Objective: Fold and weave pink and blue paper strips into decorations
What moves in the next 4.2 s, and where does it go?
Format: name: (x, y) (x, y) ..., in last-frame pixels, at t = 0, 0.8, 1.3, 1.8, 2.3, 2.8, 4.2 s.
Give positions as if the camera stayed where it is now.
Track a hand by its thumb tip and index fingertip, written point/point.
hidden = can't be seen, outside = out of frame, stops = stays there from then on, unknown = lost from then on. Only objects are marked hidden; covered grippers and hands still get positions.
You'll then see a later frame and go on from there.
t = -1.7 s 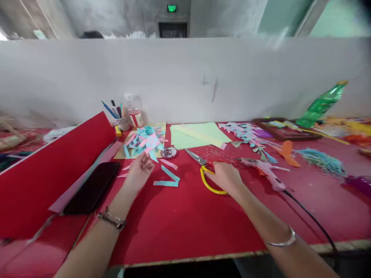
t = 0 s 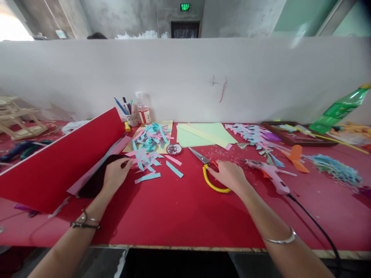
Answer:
left hand: (133, 161)/(134, 162) (145, 171)/(142, 171) (142, 169)/(141, 170) (151, 178)/(150, 176) (153, 172)/(154, 175) (170, 170)/(178, 164) (142, 127)/(139, 130)

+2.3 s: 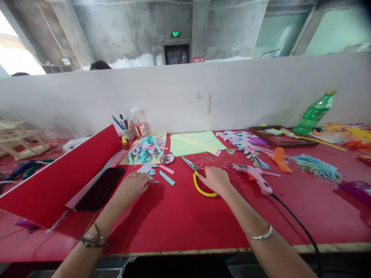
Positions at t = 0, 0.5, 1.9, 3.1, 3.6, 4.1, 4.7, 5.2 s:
long blue paper strip: hidden hidden hidden hidden hidden hidden (79, 141) (160, 180)
wide pink paper strip: (99, 176) (99, 176) hidden hidden (98, 156) stops
left hand: (147, 183)/(148, 185) (164, 180)/(171, 173) (138, 140)/(136, 143) unknown
right hand: (199, 174)/(206, 174) (199, 173)/(206, 174) (201, 174)/(205, 175) (200, 174)/(205, 174) (200, 174)/(205, 174) (198, 174)/(205, 175) (198, 174)/(205, 174) (172, 180)/(171, 165)

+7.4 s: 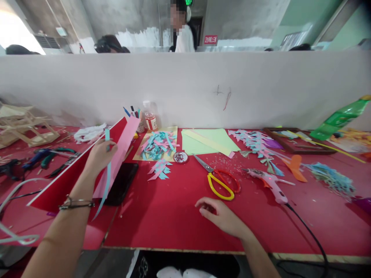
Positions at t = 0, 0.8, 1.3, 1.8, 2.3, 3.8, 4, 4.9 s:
long blue paper strip: (108, 171) (108, 184) stops
wide pink paper strip: (118, 154) (115, 99) (187, 204) (191, 213) (192, 212) (187, 213) (184, 216) (180, 195)
left hand: (116, 146)/(115, 145) (111, 112)/(113, 110) (190, 195)/(193, 200) (193, 224)/(195, 217) (169, 212)/(168, 211) (146, 226)/(146, 217) (146, 222)/(145, 215) (185, 159)/(183, 167)
right hand: (201, 209)/(197, 208) (199, 209)/(195, 209) (196, 211)/(191, 203) (200, 219)/(199, 220) (216, 214)/(216, 217) (231, 229)/(227, 215) (226, 219)/(223, 223) (198, 143)/(196, 145)

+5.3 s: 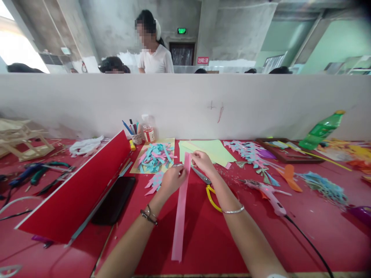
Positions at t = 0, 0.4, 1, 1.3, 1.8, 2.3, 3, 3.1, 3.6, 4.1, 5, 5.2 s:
wide pink paper strip: (181, 205) (185, 197) (185, 202) (179, 202) (175, 202) (171, 203) (180, 200) (178, 200) (183, 198) (184, 194) (184, 183) (188, 181)
left hand: (185, 170)/(183, 177) (188, 163)/(185, 169) (189, 165)/(185, 170) (184, 158)/(182, 165) (180, 153)/(179, 162) (179, 153)/(178, 161) (181, 152)/(182, 159) (180, 151)/(181, 159) (182, 151)/(181, 159) (178, 149)/(177, 158) (177, 148)/(176, 157) (184, 152)/(183, 160)
right hand: (191, 154)/(193, 160) (194, 153)/(196, 158) (195, 152)/(196, 157) (190, 154)/(191, 159) (182, 156)/(184, 164) (182, 157)/(184, 164) (183, 152)/(187, 161) (183, 153)/(187, 161) (185, 150)/(189, 159) (182, 155)/(186, 163) (183, 154)/(185, 161) (187, 150)/(189, 158)

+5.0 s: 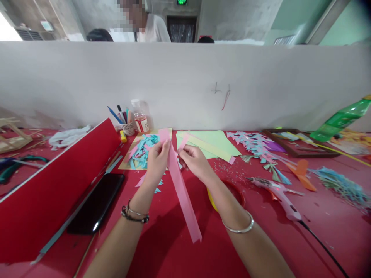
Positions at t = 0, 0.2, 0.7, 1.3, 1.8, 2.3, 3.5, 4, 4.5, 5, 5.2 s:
wide pink paper strip: (180, 186) (184, 184) (182, 189) (180, 182) (182, 179) (169, 147) (177, 165) (176, 159) (176, 155) (175, 148) (173, 146)
left hand: (170, 142)/(170, 153) (180, 147)/(179, 157) (172, 143)/(171, 154) (177, 145)/(172, 159) (180, 148)/(176, 160) (172, 143)/(169, 156) (175, 143)/(167, 161) (178, 146)/(169, 161) (178, 146)/(169, 161) (179, 147)/(171, 160) (177, 145)/(168, 160)
right hand: (179, 150)/(181, 158) (184, 144)/(186, 155) (179, 149)/(182, 159) (179, 149)/(184, 158) (185, 144)/(191, 156) (183, 148)/(187, 158) (182, 149)/(193, 158) (181, 148)/(192, 159) (181, 146)/(191, 158) (186, 144)/(193, 157) (183, 148)/(193, 159)

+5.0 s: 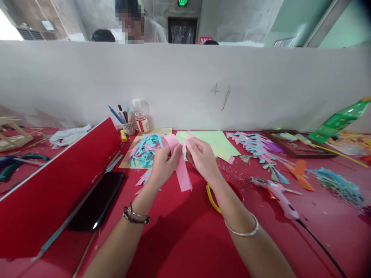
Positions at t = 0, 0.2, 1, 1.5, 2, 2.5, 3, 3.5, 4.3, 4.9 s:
wide pink paper strip: (175, 147) (174, 144) (169, 141) (174, 143) (170, 144) (176, 218) (179, 225) (178, 223) (178, 223) (181, 225)
left hand: (180, 146)/(172, 159) (177, 144)/(169, 159) (175, 143)/(167, 159) (180, 145)/(172, 159) (178, 151)/(171, 157) (165, 229)/(163, 235) (192, 264)/(191, 235) (199, 265)/(191, 233) (206, 272)/(200, 237) (207, 276)/(208, 245)
right hand: (186, 143)/(193, 155) (183, 146)/(193, 157) (186, 144)/(192, 156) (185, 147)/(195, 157) (182, 148)/(187, 155) (185, 211)/(191, 215) (189, 222)/(196, 231) (192, 224)/(194, 229) (202, 228)/(205, 235) (210, 231)/(213, 240)

